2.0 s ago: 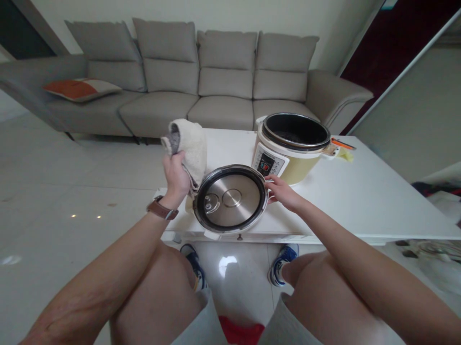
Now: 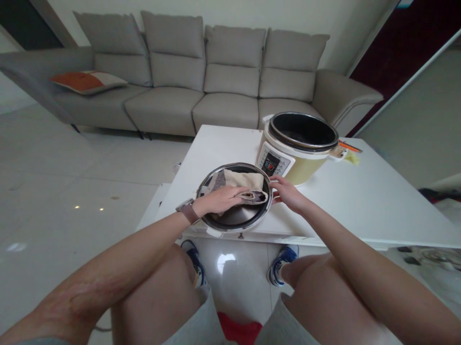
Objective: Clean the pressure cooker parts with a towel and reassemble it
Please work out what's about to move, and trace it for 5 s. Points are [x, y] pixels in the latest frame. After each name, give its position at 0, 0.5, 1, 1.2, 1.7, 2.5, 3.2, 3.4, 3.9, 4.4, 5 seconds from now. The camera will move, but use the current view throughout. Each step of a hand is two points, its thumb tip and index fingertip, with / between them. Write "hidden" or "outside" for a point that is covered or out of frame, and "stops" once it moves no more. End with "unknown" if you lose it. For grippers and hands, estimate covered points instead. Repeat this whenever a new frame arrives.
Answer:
beige patterned towel: [241, 186] [235, 208] [228, 182] [233, 206] [229, 218] [237, 188] [227, 173] [228, 174] [240, 198] [178, 142] [222, 171]
left hand: [246, 199]/[253, 194] [237, 210]/[246, 214] [217, 175]/[223, 177] [228, 197]/[236, 198] [234, 209]/[232, 214] [237, 190]/[241, 185] [210, 165]/[215, 166] [225, 174]/[230, 171] [237, 191]/[245, 191] [175, 146]/[178, 139] [214, 178]/[219, 174]

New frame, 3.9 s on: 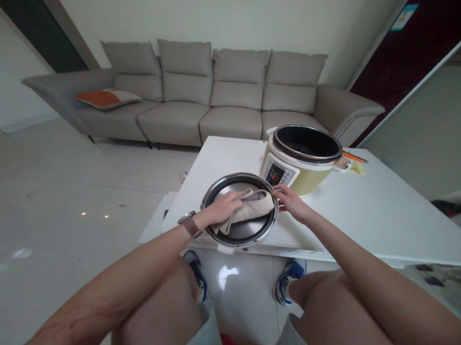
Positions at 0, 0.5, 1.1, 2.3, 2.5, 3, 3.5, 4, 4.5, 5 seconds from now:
beige patterned towel: [246, 208] [188, 154] [227, 181] [205, 202] [200, 207] [200, 190] [215, 199] [226, 185] [241, 214] [218, 173]
left hand: [243, 201]/[251, 201] [185, 158]/[188, 151] [220, 187]/[224, 184] unknown

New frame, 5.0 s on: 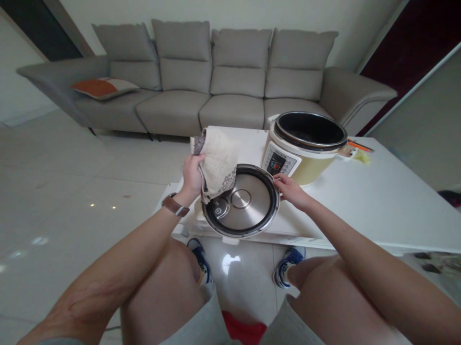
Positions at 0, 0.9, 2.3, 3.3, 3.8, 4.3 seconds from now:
beige patterned towel: [217, 162] [250, 206] [244, 214] [224, 185] [229, 214] [210, 159]
left hand: [204, 157]/[210, 155] [251, 210]/[260, 209] [242, 211]/[249, 212] [213, 187]/[214, 187] [219, 205]/[226, 206] [206, 154]/[208, 149]

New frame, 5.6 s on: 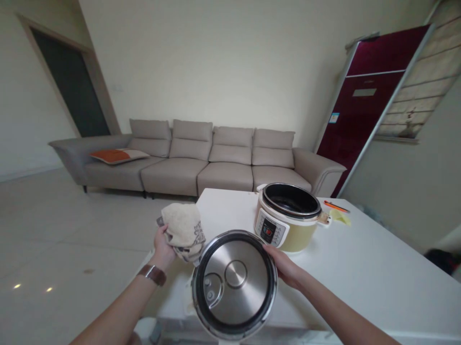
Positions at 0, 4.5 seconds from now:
round pressure cooker lid: [235, 283] [370, 257]
right hand: [262, 245]/[255, 250] [342, 258]/[326, 250]

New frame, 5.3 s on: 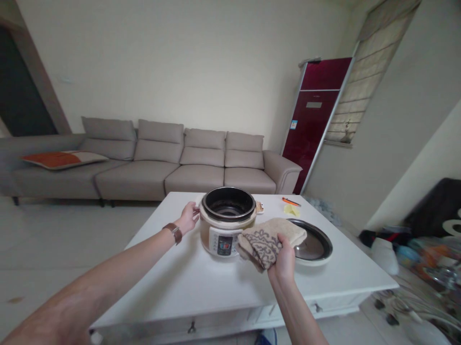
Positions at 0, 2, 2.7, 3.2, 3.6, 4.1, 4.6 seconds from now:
beige patterned towel: hidden [207, 219] [187, 238] [194, 224] [203, 237] [189, 236] [198, 231]
pressure cooker body with black inner pot: [228, 222] [220, 230] [209, 248] stops
left hand: [196, 205]/[196, 207] [196, 233]/[187, 217] [174, 257]/[171, 229] [176, 255]/[173, 224] [177, 255]/[173, 227] stops

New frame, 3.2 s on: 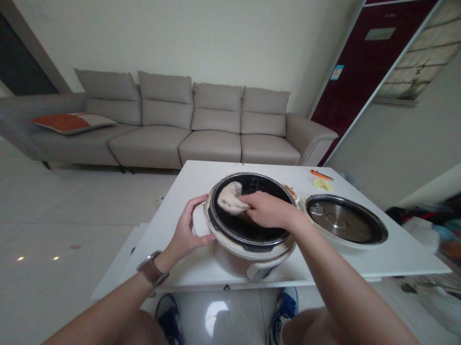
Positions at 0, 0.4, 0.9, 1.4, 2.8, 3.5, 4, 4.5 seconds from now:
beige patterned towel: [232, 199] [245, 216] [228, 214] [239, 209] [227, 208] [232, 206] [230, 217] [245, 207]
right hand: [249, 212]/[239, 215] [267, 220]/[257, 225] [236, 235]/[223, 234] [251, 220]/[240, 222] [238, 223]/[222, 222] [241, 216]/[227, 212] [249, 235]/[236, 238] [262, 210]/[257, 210]

